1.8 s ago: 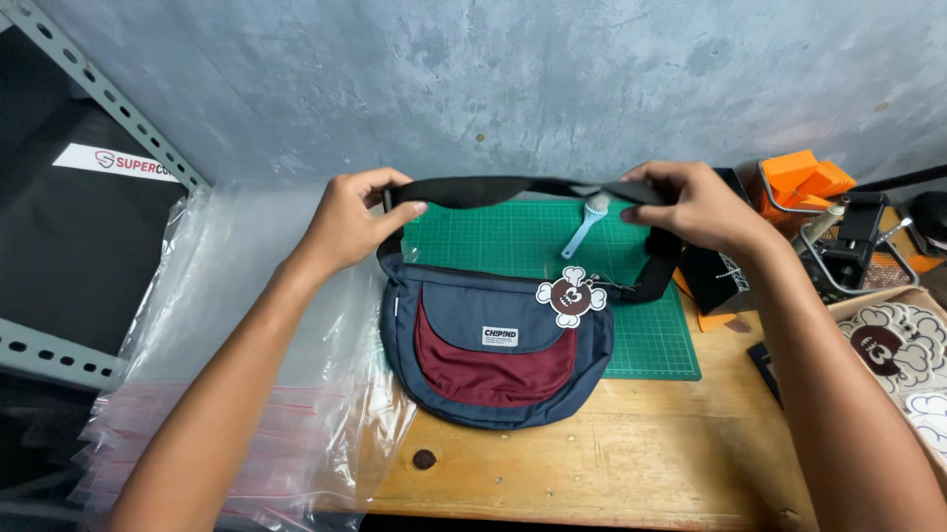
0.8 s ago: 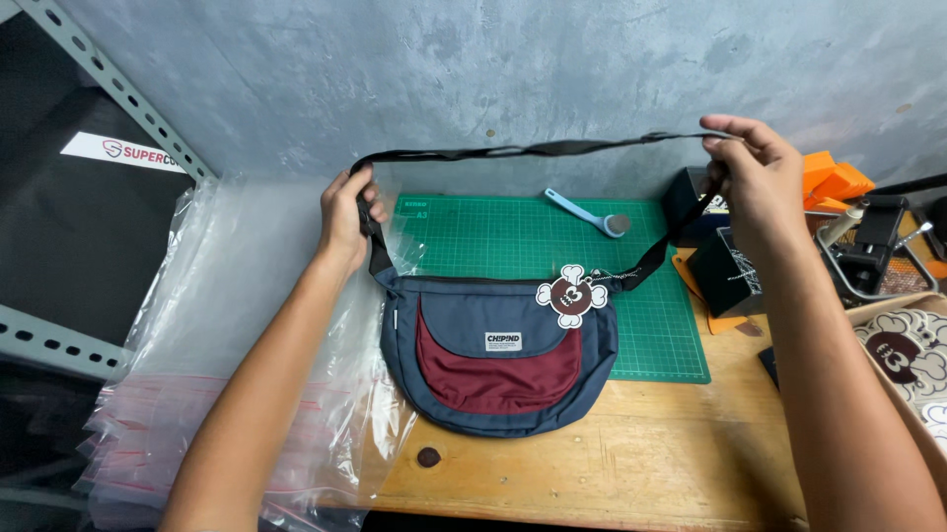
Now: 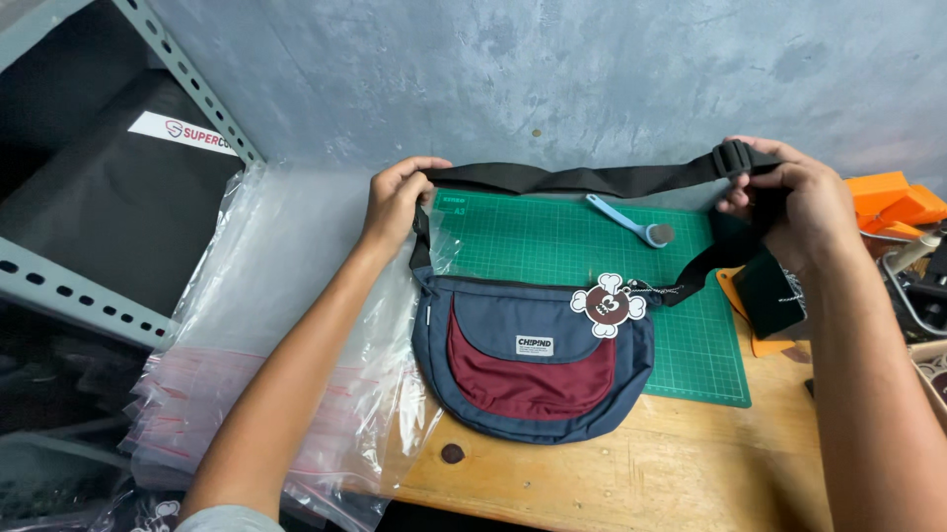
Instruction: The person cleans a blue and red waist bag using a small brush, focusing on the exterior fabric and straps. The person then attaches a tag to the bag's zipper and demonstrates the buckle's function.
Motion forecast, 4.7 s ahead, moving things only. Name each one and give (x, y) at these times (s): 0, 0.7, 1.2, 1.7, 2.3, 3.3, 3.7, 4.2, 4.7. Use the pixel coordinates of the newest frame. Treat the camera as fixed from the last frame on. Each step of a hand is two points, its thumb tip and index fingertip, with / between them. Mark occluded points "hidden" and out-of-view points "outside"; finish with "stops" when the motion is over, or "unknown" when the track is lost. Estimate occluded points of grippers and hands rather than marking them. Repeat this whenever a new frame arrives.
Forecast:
blue and red waist bag: (531, 352) (529, 354) (531, 352) (515, 325) (516, 328) (530, 343) (523, 345) (534, 348) (533, 346)
left hand: (427, 183)/(451, 170) (411, 158)/(409, 182) (403, 154)/(429, 178) (349, 158)/(373, 148) (388, 151)/(405, 178) (413, 224)/(410, 206) (400, 213)/(389, 194) (414, 209)/(393, 189) (404, 201)/(381, 196)
right hand: (752, 189)/(732, 141) (662, 248)/(631, 244) (642, 245)/(643, 216) (699, 197)/(678, 199) (716, 215)/(698, 208) (692, 231)/(694, 218) (707, 213)/(698, 206) (717, 212)/(705, 214) (719, 208)/(706, 208)

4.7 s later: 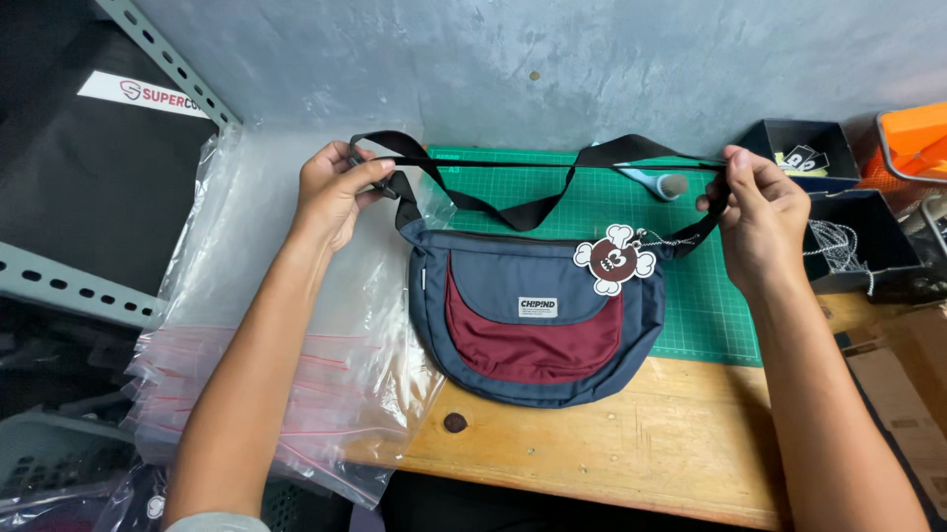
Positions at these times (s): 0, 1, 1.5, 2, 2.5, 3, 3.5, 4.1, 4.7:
blue and red waist bag: (534, 313) (538, 321) (549, 329) (563, 350) (606, 367) (609, 365) (605, 356) (602, 346) (601, 347)
left hand: (389, 164)/(363, 159) (386, 166)/(361, 157) (410, 191)/(385, 175) (501, 263)/(478, 224) (564, 302)/(565, 244) (552, 289)/(560, 238) (546, 294)/(548, 254) (543, 300)/(544, 265) (539, 295)/(536, 262)
right hand: (737, 154)/(722, 155) (743, 152)/(724, 162) (755, 152)/(737, 166) (642, 201)/(649, 189) (569, 256)/(567, 248) (558, 267)/(554, 261) (552, 289)/(550, 273) (553, 296)/(554, 280) (551, 298)/(557, 270)

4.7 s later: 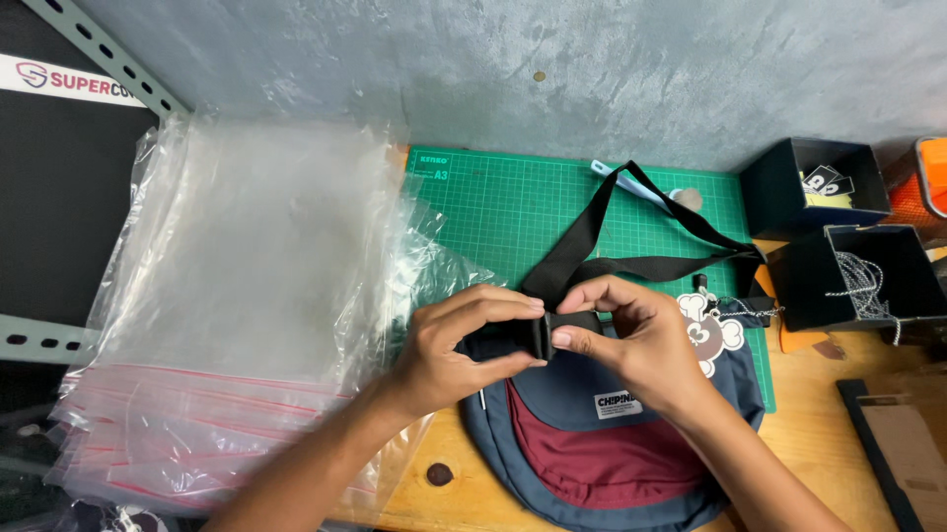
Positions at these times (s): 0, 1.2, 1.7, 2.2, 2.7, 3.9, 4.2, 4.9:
blue and red waist bag: (610, 411) (604, 409) (611, 411) (614, 415) (607, 419) (537, 348) (540, 354) (544, 369)
left hand: (543, 352)/(540, 314) (461, 276)/(482, 296) (515, 313)/(496, 299) (548, 368)/(545, 277) (492, 289)/(480, 237) (246, 204)/(264, 182) (258, 205)/(278, 188) (415, 209)/(371, 175)
right hand: (551, 339)/(559, 307) (556, 327)/(564, 281) (545, 338)/(550, 292) (539, 344)/(548, 289) (687, 261)/(683, 243) (765, 235)/(790, 190) (759, 237)/(788, 203) (691, 237)/(709, 223)

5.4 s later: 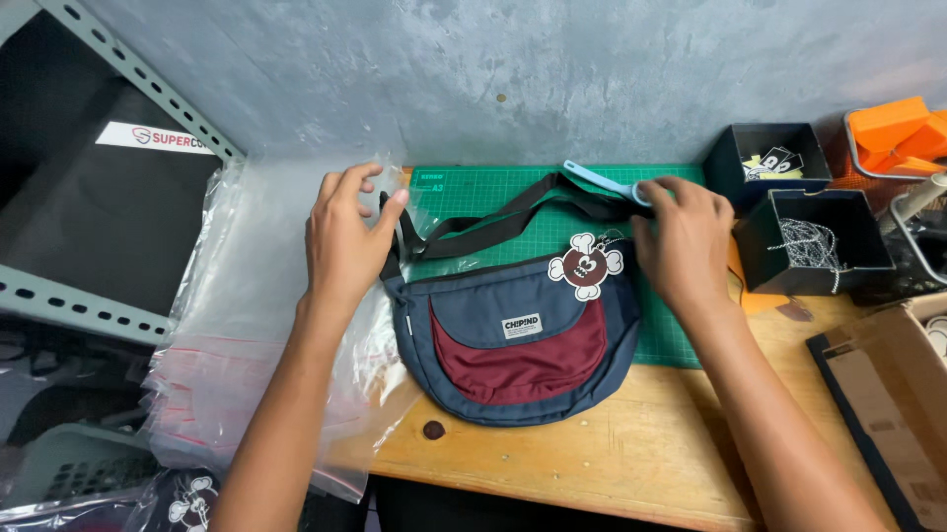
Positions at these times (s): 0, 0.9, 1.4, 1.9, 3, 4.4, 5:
blue and red waist bag: (516, 332) (491, 335) (514, 333) (508, 337) (503, 335) stops
left hand: (401, 195)/(378, 172) (464, 264)/(456, 243) (456, 252)/(463, 200) (473, 199)/(465, 194) (515, 180)/(487, 156) (484, 218)/(475, 200) (458, 233)/(484, 189)
right hand: (636, 223)/(642, 191) (404, 302)/(389, 286) (562, 189)/(547, 194) (542, 125)/(534, 118) (509, 160)/(514, 136) (503, 216)/(510, 229) (514, 235)/(511, 187)

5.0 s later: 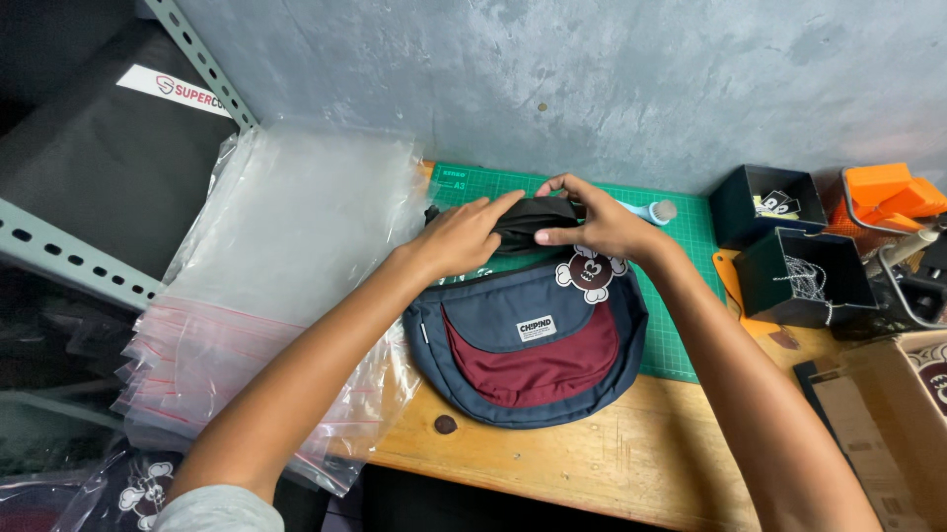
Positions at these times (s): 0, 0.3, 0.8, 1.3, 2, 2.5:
left hand: (490, 232)/(517, 192) (492, 239)/(505, 211) (484, 243)/(482, 230) (491, 261)/(493, 257) (544, 279)/(547, 269) (526, 290)/(527, 270)
right hand: (541, 241)/(541, 194) (525, 234)/(508, 207) (565, 224)/(545, 207) (559, 242)/(544, 234) (567, 284)/(566, 274) (575, 253)/(583, 260)

